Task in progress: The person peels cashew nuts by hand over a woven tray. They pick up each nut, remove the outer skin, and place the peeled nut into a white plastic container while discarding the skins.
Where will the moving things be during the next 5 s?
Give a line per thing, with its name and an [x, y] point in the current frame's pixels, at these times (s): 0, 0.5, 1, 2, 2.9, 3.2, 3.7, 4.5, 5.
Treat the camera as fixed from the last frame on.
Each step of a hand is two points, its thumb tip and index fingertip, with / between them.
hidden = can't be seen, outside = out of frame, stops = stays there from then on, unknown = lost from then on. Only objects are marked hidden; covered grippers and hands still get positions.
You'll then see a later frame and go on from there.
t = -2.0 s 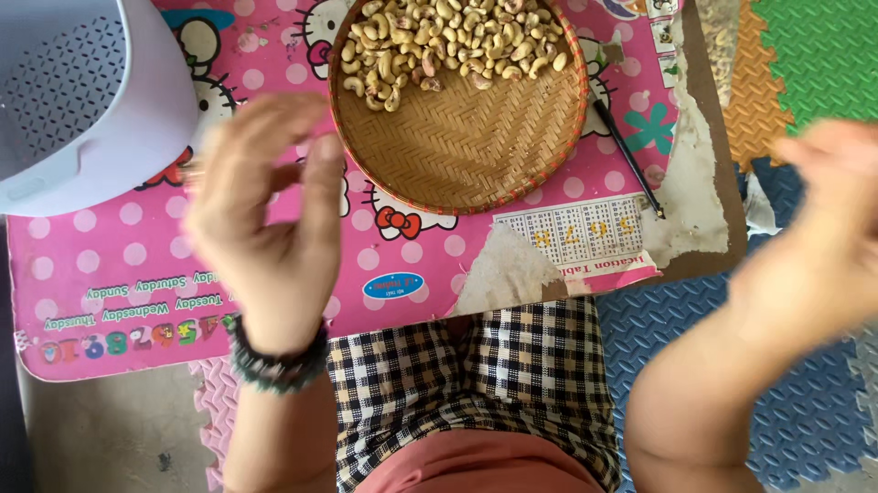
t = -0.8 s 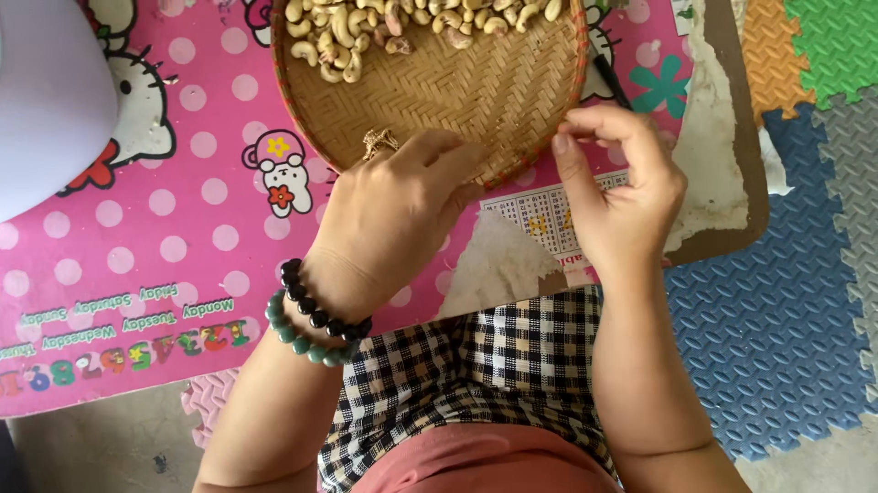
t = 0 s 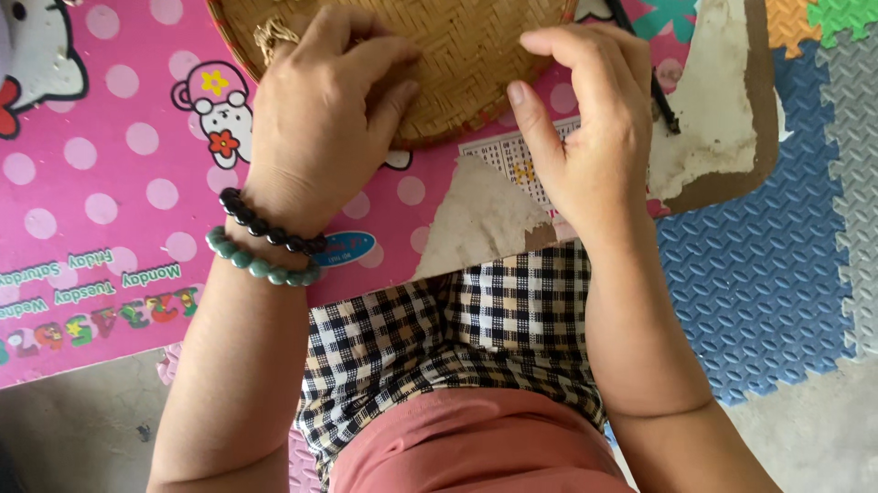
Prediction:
black-handled craft knife: [648, 68] [648, 68] [648, 68] [648, 68] [648, 68] [648, 68] [632, 20] outside [512, 60]
left hand: [407, 86]/[412, 47] [404, 84]/[412, 46] [404, 82]/[412, 47] [405, 80]/[414, 47] [404, 77]/[409, 44] [290, 35]/outside [249, 43]/outside [343, 66]/outside [456, 133]/[432, 55]
right hand: [518, 76]/[530, 42] [518, 76]/[530, 45] [518, 76]/[531, 44] [518, 76]/[531, 40] [518, 76]/[531, 40] [593, 2]/outside [629, 23]/outside [565, 1]/outside [504, 56]/[512, 23]

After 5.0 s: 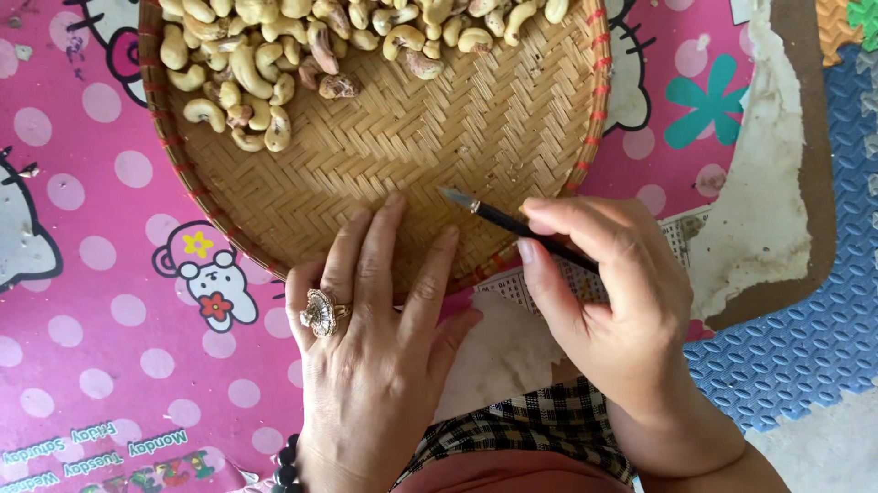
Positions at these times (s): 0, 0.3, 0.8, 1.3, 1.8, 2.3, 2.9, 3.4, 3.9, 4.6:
black-handled craft knife: [542, 241] [536, 226] [539, 233] [616, 270] outside outside [670, 48] [660, 57] [665, 210] [594, 318]
cashew nut: hidden hidden hidden hidden hidden hidden hidden hidden [390, 113] [409, 161]
left hand: [480, 306]/[452, 233] [476, 294]/[455, 226] [480, 297]/[461, 230] [478, 344]/[467, 268] [418, 156]/[468, 129] [443, 146]/[452, 137] [421, 158]/[462, 137] [418, 131]/[414, 76] [387, 140]/[390, 120] [406, 193]/[391, 134]
right hand: [533, 235]/[542, 208] [527, 225]/[531, 188] [530, 229]/[534, 193] [595, 252]/[590, 200] [623, 5]/outside [573, 26]/outside [552, 40]/outside [531, 39]/outside [481, 128]/[442, 64] [446, 231]/[409, 147]

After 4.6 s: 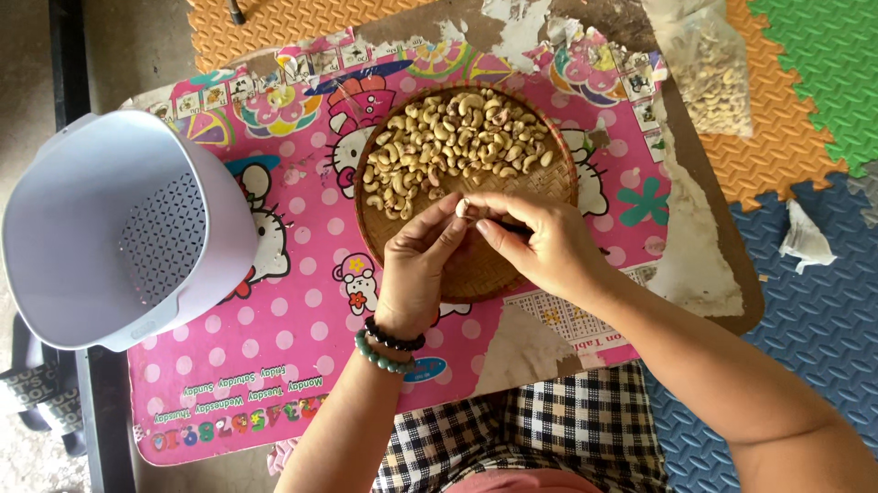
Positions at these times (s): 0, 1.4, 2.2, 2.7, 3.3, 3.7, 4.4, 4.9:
cashew nut: [462, 208] [460, 215] [460, 216] [460, 217] [462, 218] [463, 220] [464, 228] [459, 227]
left hand: [460, 221]/[454, 197] [466, 225]/[454, 204] [470, 229]/[454, 204] [468, 228]/[453, 202] [470, 230]/[456, 205] [472, 229]/[458, 207] [471, 238]/[459, 217] [466, 236]/[456, 217]
right hand: [476, 218]/[463, 189] [481, 221]/[471, 214] [479, 222]/[467, 203] [482, 225]/[467, 210] [483, 223]/[469, 212] [488, 223]/[471, 212] [484, 221]/[469, 208] [476, 230]/[461, 211]

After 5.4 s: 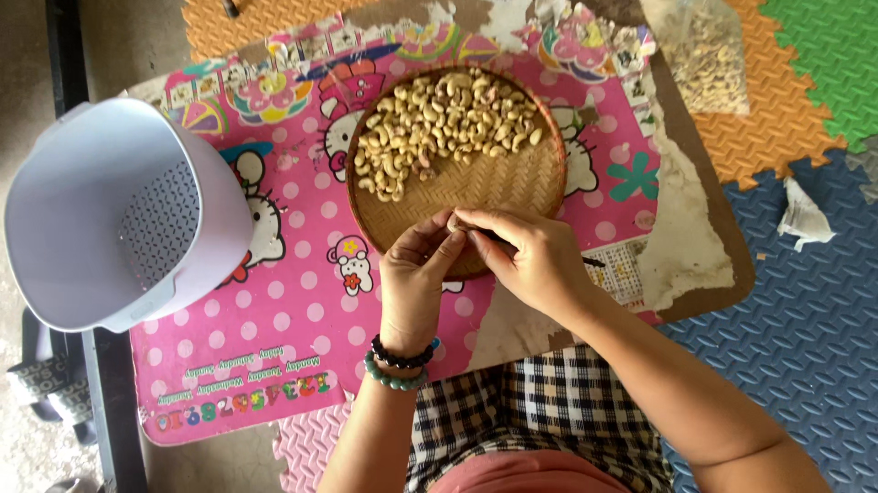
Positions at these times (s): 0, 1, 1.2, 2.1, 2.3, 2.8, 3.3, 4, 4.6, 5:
cashew nut: [454, 223] [458, 236] stops
left hand: [458, 232]/[451, 214] [463, 246]/[456, 228] [463, 246]/[455, 229] [468, 250]/[458, 228] [469, 247]/[459, 227] [466, 246]/[458, 227] [465, 247]/[459, 231] [467, 243]/[459, 227] [468, 246]/[463, 235] [468, 246]/[464, 234]

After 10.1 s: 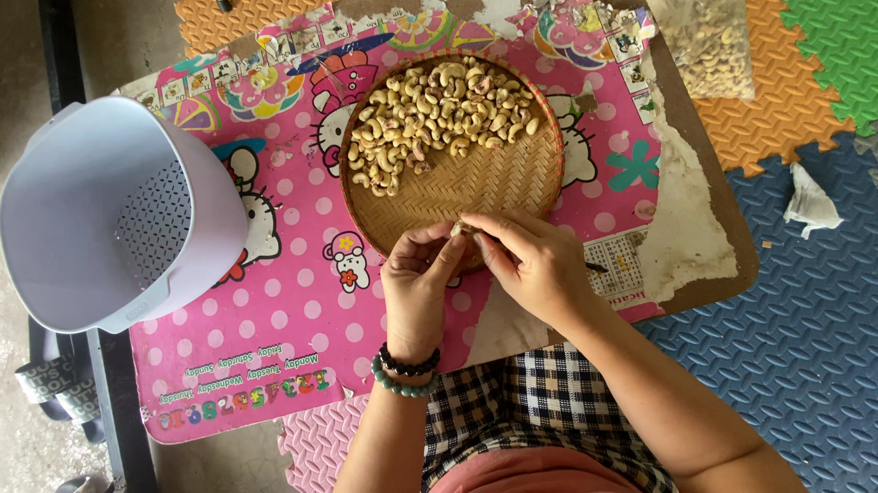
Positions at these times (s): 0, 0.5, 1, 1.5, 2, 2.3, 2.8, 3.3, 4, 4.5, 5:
left hand: [459, 238]/[450, 226] [458, 235]/[451, 233] [452, 232]/[441, 212] stops

